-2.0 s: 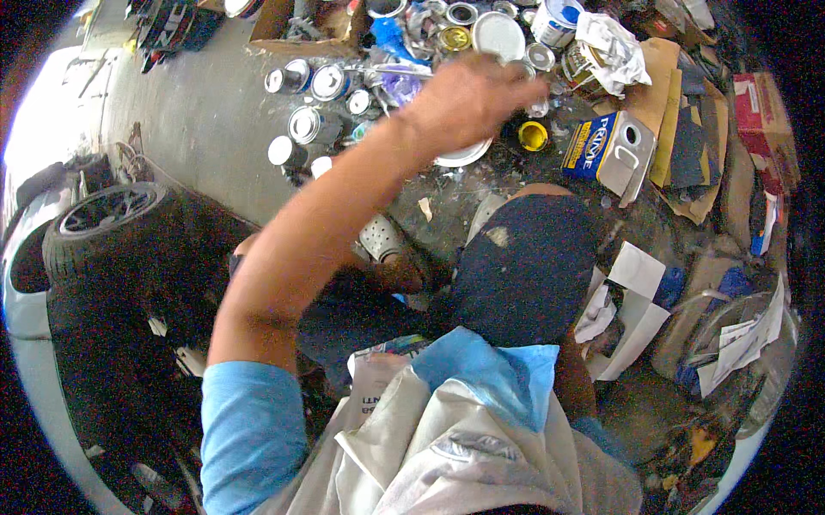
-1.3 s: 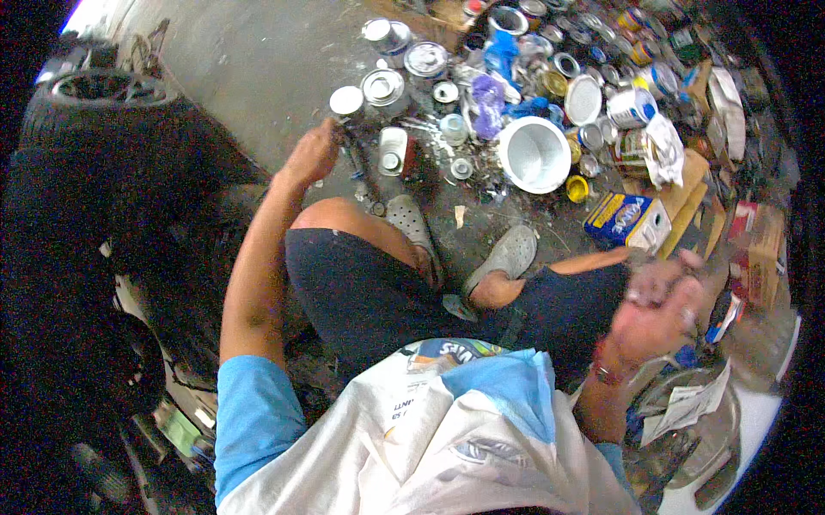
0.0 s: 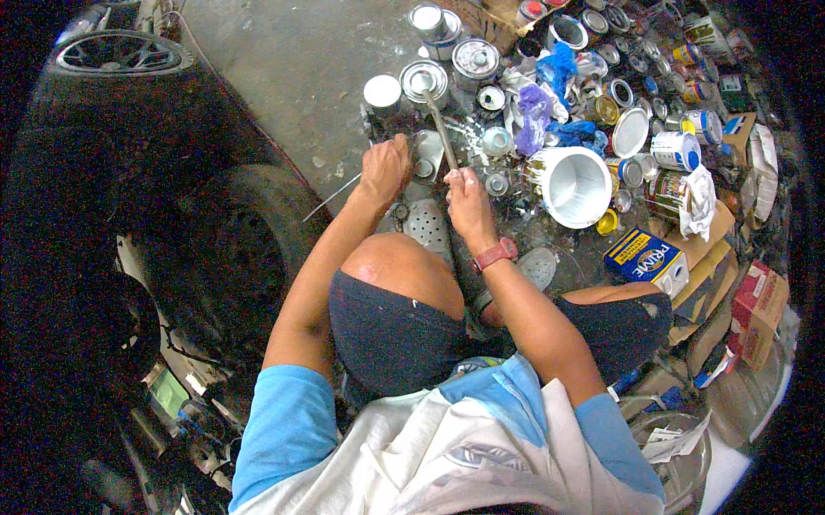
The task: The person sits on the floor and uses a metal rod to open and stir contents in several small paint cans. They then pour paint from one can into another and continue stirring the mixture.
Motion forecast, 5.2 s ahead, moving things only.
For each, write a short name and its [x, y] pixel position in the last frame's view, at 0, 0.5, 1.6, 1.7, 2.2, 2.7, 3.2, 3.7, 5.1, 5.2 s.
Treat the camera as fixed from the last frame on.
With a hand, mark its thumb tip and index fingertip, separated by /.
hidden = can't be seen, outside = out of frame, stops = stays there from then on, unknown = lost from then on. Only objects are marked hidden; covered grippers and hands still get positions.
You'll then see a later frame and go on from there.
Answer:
long dark metal wrench: [443, 136] [438, 139] [442, 140] [452, 133] [448, 123] [448, 121] [455, 168] [449, 186] [505, 228] [505, 229]
flat paint-stained metal stirring stick: [343, 191] [345, 195] [342, 193] [342, 190] [334, 165] [336, 152] [343, 221] [350, 214] [351, 220] [352, 221]
left hand: [401, 148]/[397, 147] [403, 150]/[397, 147] [403, 148]/[397, 151] [403, 150]/[396, 151] [396, 152]/[393, 152] [397, 143]/[392, 146] [397, 194]/[394, 192] [408, 194]/[404, 192] [419, 184]/[409, 194] [420, 185]/[410, 194]
right hand: [453, 171]/[449, 181] [450, 174]/[450, 182] [449, 166]/[456, 176] [444, 158]/[455, 167] [435, 161]/[453, 155] [436, 158]/[454, 157] [464, 205]/[465, 207] [461, 219]/[463, 220] [490, 240]/[494, 242] [489, 241]/[494, 244]

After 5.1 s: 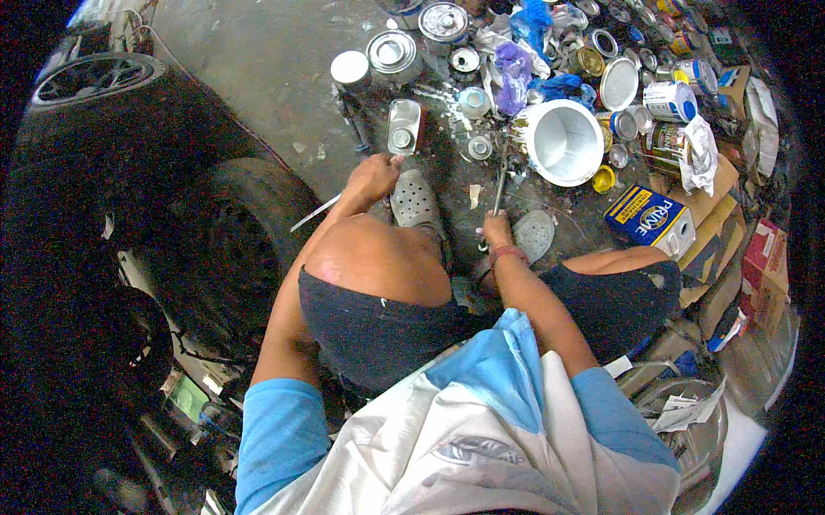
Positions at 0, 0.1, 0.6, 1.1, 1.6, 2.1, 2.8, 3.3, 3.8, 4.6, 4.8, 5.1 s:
long dark metal wrench: [499, 193] [498, 195] [465, 201] stops
flat paint-stained metal stirring stick: [335, 201] [336, 203] [324, 193] [502, 73] [592, 141] stops
small round metal can with a narrow spout: [478, 148] [478, 148] [478, 148] [478, 148] [478, 148] [478, 148] [474, 150] [460, 171] [465, 165] stops
left hand: [399, 157]/[391, 168] [400, 157]/[392, 168] [390, 166]/[383, 166] [367, 86]/[371, 56] [361, 113]/[339, 114] [345, 143]/[320, 135] [313, 163]/[324, 142] [463, 183]/[466, 146] [462, 174]/[472, 147] stops
right hand: [485, 208]/[489, 210] [483, 209]/[490, 211] [459, 186]/[476, 169] [533, 145]/[526, 137] [595, 195]/[589, 195] [517, 189]/[533, 170] [470, 150]/[477, 134] [468, 160]/[466, 152] [465, 161]/[466, 150] [464, 165]/[475, 153] stops

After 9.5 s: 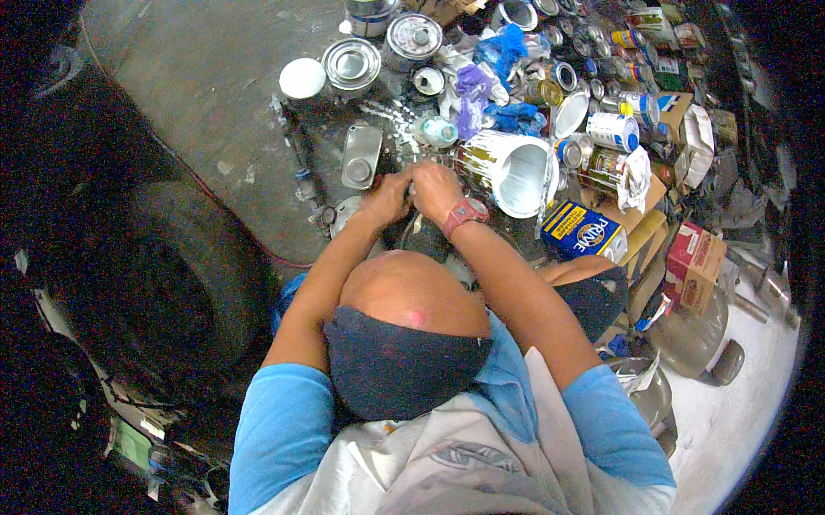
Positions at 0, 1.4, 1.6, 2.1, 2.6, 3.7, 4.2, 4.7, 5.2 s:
flat paint-stained metal stirring stick: [547, 175] hidden [690, 294] [645, 313] [639, 320] [645, 337] [629, 331] [616, 328] [620, 323]
small round metal can with a narrow spout: [412, 191] [631, 217] [599, 275] [540, 307] [526, 306] [526, 288] [522, 287] [516, 280] [504, 274]
left hand: [412, 198]/[417, 168] [606, 249]/[655, 197] [586, 292]/[627, 254] [530, 318]/[566, 286] [547, 311]/[562, 279] [530, 289]/[549, 267] [527, 287]/[538, 268] [523, 282]/[530, 261] [521, 275]/[524, 249]
right hand: [418, 184]/[415, 180] [782, 240]/[766, 197] [670, 272]/[664, 243] [574, 296]/[574, 275] [565, 301]/[558, 271] [530, 341]/[560, 281] [522, 325]/[542, 280] [510, 316]/[527, 273] [508, 315]/[531, 266]

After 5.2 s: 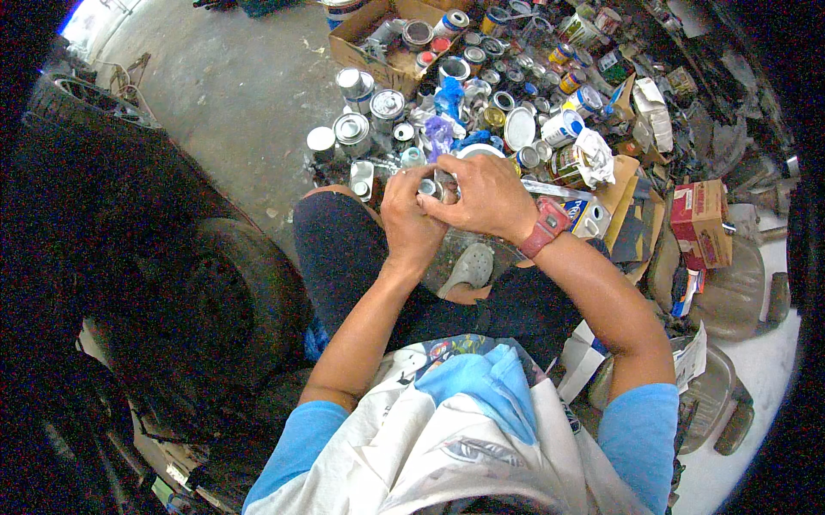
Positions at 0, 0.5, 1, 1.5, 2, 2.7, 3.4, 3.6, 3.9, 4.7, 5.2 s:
flat paint-stained metal stirring stick: [518, 185] [524, 177] [512, 194] [510, 198] [525, 174] [511, 191] [538, 178] [537, 191] [539, 185] [515, 189] [523, 170]
right hand: [427, 200]/[440, 176] [426, 200]/[445, 182] [428, 201]/[447, 191] [427, 198]/[450, 193] [429, 198]/[456, 180] [435, 183]/[449, 174] [465, 176]/[468, 172] [456, 183]/[458, 169] [454, 185]/[456, 170] [433, 198]/[441, 169] [429, 189]/[438, 161]

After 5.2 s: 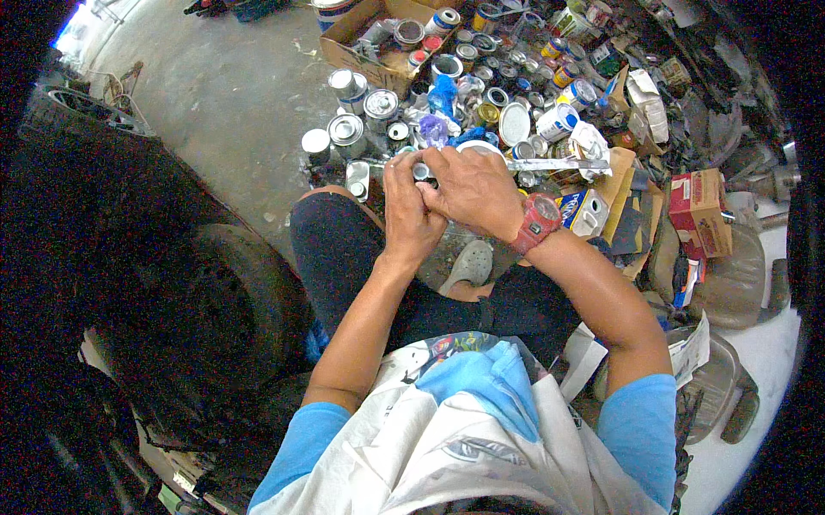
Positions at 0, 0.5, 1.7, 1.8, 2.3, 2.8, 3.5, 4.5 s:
flat paint-stained metal stirring stick: [518, 165] [519, 172] hidden hidden [513, 147] [491, 166] [485, 159] [485, 159]
small round metal can with a narrow spout: [424, 178] [422, 179] [426, 150] [426, 147] [337, 137] [354, 165] [411, 209] hidden
left hand: [434, 187]/[423, 152] [431, 187]/[422, 148] [447, 160]/[416, 109] [444, 153]/[413, 105] [362, 141]/[336, 100] [359, 183]/[365, 152] [406, 223]/[419, 210] [315, 191]/[294, 183]
right hand: [425, 187]/[433, 159] [422, 182]/[432, 156] [420, 128]/[424, 118] [431, 116]/[431, 113] [458, 181]/[455, 171] [480, 222]/[473, 217] [426, 216]/[429, 199] [302, 148]/[296, 142]

